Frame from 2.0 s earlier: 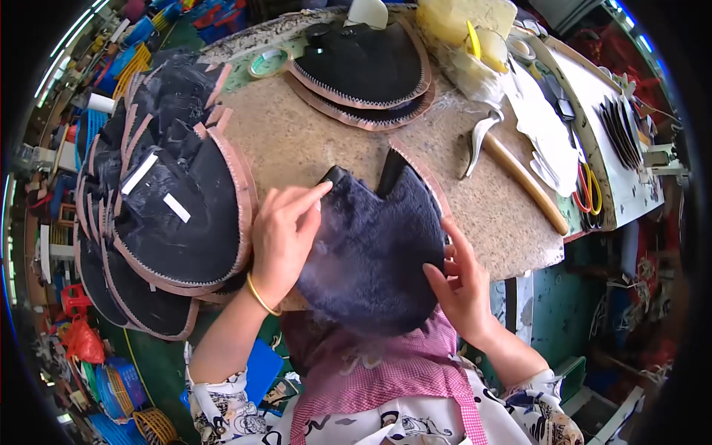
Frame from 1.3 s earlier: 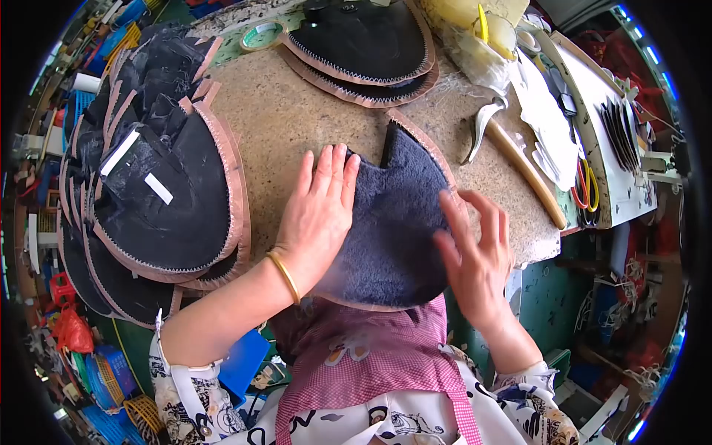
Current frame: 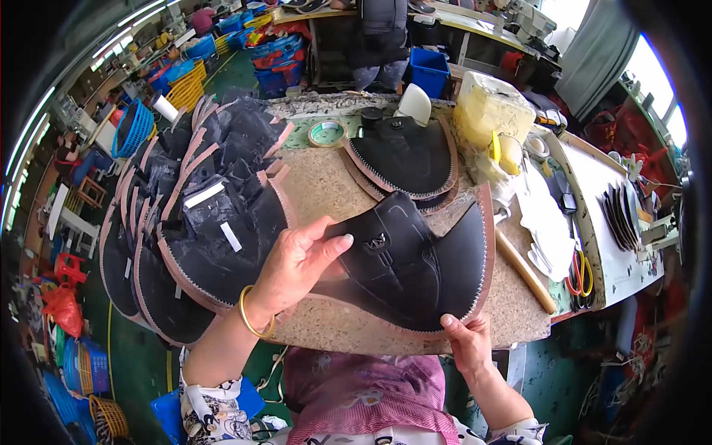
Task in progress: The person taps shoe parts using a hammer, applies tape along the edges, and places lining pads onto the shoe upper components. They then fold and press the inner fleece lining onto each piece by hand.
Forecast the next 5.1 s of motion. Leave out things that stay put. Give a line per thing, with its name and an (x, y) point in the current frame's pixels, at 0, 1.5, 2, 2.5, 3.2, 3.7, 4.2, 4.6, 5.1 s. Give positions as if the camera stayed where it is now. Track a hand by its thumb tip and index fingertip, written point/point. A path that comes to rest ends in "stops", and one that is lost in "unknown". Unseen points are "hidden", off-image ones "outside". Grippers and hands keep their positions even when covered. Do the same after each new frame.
black fleece-lined shoe upper: (406, 273) (403, 150) stops
black fleece-lined shoe upper: (228, 245) (270, 231) (403, 273) (389, 260) (376, 272) (392, 307) (385, 321) (385, 330) (369, 343)
white lining pad: hidden hidden (560, 177) (381, 298) (385, 305) (383, 351) (366, 362) (359, 373) hidden
left hand: (349, 241)/(346, 247) (197, 178)/(185, 147) (400, 244)/(412, 202) (361, 288)/(357, 262) (345, 228)/(344, 205) (366, 258)/(370, 234) (359, 283)/(365, 281) (371, 298)/(364, 298) (352, 275)/(353, 280)
right hand: (446, 320)/(446, 316) (518, 206)/(536, 208) (568, 185)/(562, 188) (417, 294)/(413, 282) (424, 260)/(440, 221) (421, 235)/(402, 238) (411, 276)/(404, 250) (403, 257)/(391, 257) (406, 334)/(392, 313)

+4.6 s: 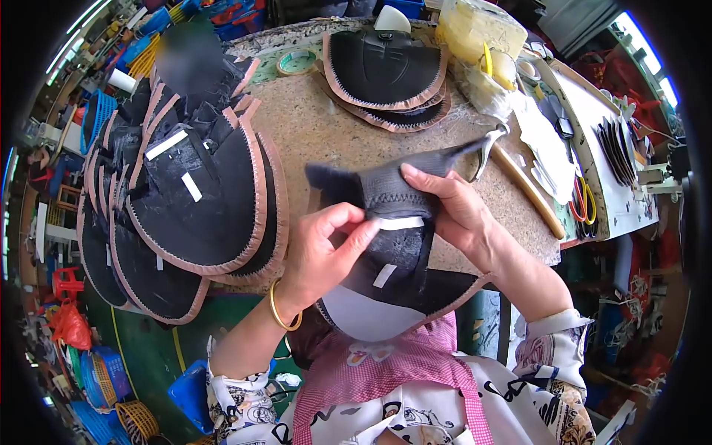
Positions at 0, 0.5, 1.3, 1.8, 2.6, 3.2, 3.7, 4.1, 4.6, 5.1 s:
black fleece-lined shoe upper: (392, 261) (375, 280) (405, 286) (384, 241) (392, 233) (400, 224) (416, 146) (392, 74) stops
black fleece-lined shoe upper: (195, 195) (195, 195) (195, 195) (195, 195) (195, 195) (195, 195) (195, 195) (204, 197) (414, 217) (396, 242)
left hand: (371, 225)/(363, 226) (345, 201)/(347, 207) (376, 243)/(384, 214) (353, 191)/(343, 202) (350, 188)/(347, 170) (361, 227)/(387, 206) (179, 122)/(165, 102) (149, 176)/(140, 166) (417, 146)/(434, 110) (455, 200)/(460, 190)
right hand: (403, 173)/(387, 176) (418, 263)/(399, 240) (424, 246)/(415, 220) (445, 226)/(442, 174) (456, 225)/(437, 204) (408, 305)/(398, 236) (488, 172)/(484, 166) (501, 113)/(504, 99) (544, 158)/(547, 158) (513, 205)/(499, 187)

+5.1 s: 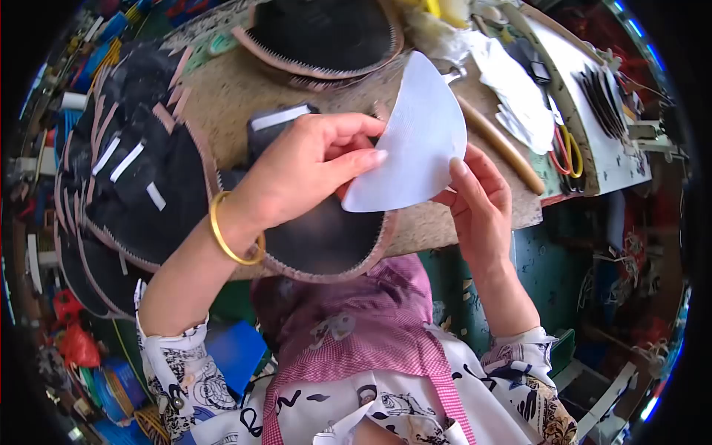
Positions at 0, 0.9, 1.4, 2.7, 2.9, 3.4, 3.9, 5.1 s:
black fleece-lined shoe upper: (311, 217) (300, 188) (276, 237) (299, 273) (305, 270) (321, 268) (314, 202) (317, 196)
white lining pad: (414, 142) (317, 236) (294, 284) hidden hidden hidden hidden hidden
left hand: (378, 159)/(389, 145) (270, 166)/(272, 125) (264, 167)/(258, 136) (254, 198)/(265, 171) (266, 214)/(266, 167) (275, 217)/(278, 190) (259, 167)/(256, 143) (265, 240)/(276, 230)
right hand: (460, 158)/(444, 137) (378, 175)/(397, 121) (335, 120)/(315, 134) (346, 254)/(312, 232) (340, 255)/(307, 238) (334, 224)/(315, 189) (386, 218)/(373, 167) (359, 275)/(318, 243)

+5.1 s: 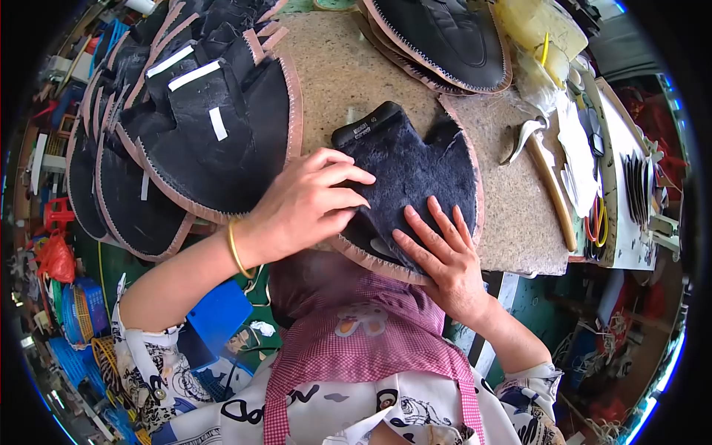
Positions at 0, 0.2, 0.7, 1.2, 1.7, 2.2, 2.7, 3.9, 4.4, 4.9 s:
black fleece-lined shoe upper: (414, 187) (411, 189) (401, 190) (437, 24) (432, 32) stops
black fleece-lined shoe upper: (219, 133) (219, 133) (219, 133) (218, 136) (361, 193) (366, 191) (366, 191) (385, 231) (383, 232) (337, 268)
white lining pad: hidden hidden hidden hidden (569, 147) (577, 124) (363, 236) (369, 281) (357, 285) hidden
left hand: (341, 212)/(358, 205) (343, 211)/(359, 210) (331, 275)/(349, 220) (183, 106)/(165, 80) (334, 112)/(341, 64) (499, 135)/(457, 55) (335, 225)/(335, 193) (353, 154)/(337, 128) (344, 185)/(342, 181) (348, 166)/(343, 161)
right hand: (417, 274)/(397, 233) (417, 272)/(397, 234) (426, 275)/(404, 242) (487, 50)/(483, 60) (557, 143)/(568, 129) (628, 152)/(617, 139) (437, 210)/(435, 205) (416, 152)/(402, 149) (411, 171)/(401, 140) (393, 235)/(374, 197)

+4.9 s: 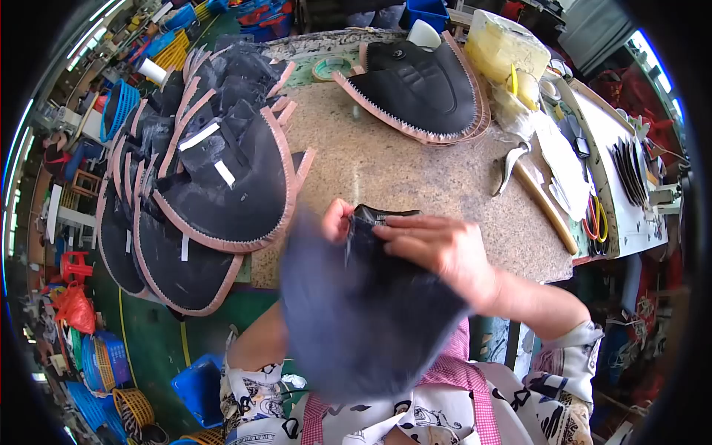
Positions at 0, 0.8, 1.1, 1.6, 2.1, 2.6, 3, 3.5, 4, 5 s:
black fleece-lined shoe upper: (367, 306) (412, 285) (404, 261) (391, 243) (407, 233) (397, 231) (458, 65) (412, 75) stops
black fleece-lined shoe upper: (226, 181) (226, 181) (226, 181) (226, 181) (226, 181) (226, 181) (233, 187) (370, 224) (366, 233) (369, 224)
left hand: (366, 223)/(362, 219) (383, 241)/(392, 208) (366, 215)/(370, 188) (345, 207)/(356, 190) (410, 236)/(394, 194) (381, 212)/(379, 183) (208, 179)/(208, 164) (337, 167)/(339, 145) (347, 187)/(346, 162) (353, 251)/(350, 230)
right hand: (409, 271)/(391, 244) (439, 231)/(429, 220) (450, 197)/(427, 200) (446, 235)/(440, 208) (438, 266)/(443, 217) (427, 294)/(409, 270) (515, 82)/(507, 80) (557, 164)/(563, 156) (577, 154)/(582, 154) (424, 249)/(422, 213)

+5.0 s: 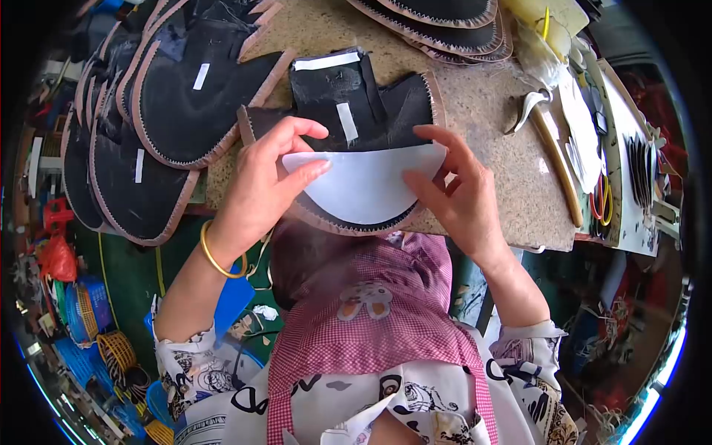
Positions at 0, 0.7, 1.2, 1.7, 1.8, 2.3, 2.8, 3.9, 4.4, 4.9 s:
black fleece-lined shoe upper: (350, 133) (350, 139) (386, 187) (357, 205) (359, 206) (346, 243) (375, 194) (394, 156) (391, 152) (368, 84)
white lining pad: (364, 182) (359, 191) (377, 245) (340, 257) hidden hidden hidden hidden hidden hidden
left hand: (326, 167)/(325, 139) (321, 69)/(314, 50) (347, 119)/(341, 91) (311, 147)/(313, 147) (321, 158)/(310, 166) (336, 134)/(330, 135) (332, 122)/(332, 97) (327, 125)/(373, 90) (291, 127)/(351, 107) (286, 30)/(251, 23)
right hand: (418, 176)/(422, 130) (439, 134)/(444, 97) (406, 97)/(385, 104) (380, 132)/(370, 95) (392, 138)/(374, 102) (407, 219)/(383, 178) (453, 176)/(435, 135) (454, 143)/(453, 114) (406, 236)/(393, 199) (470, 120)/(457, 112)

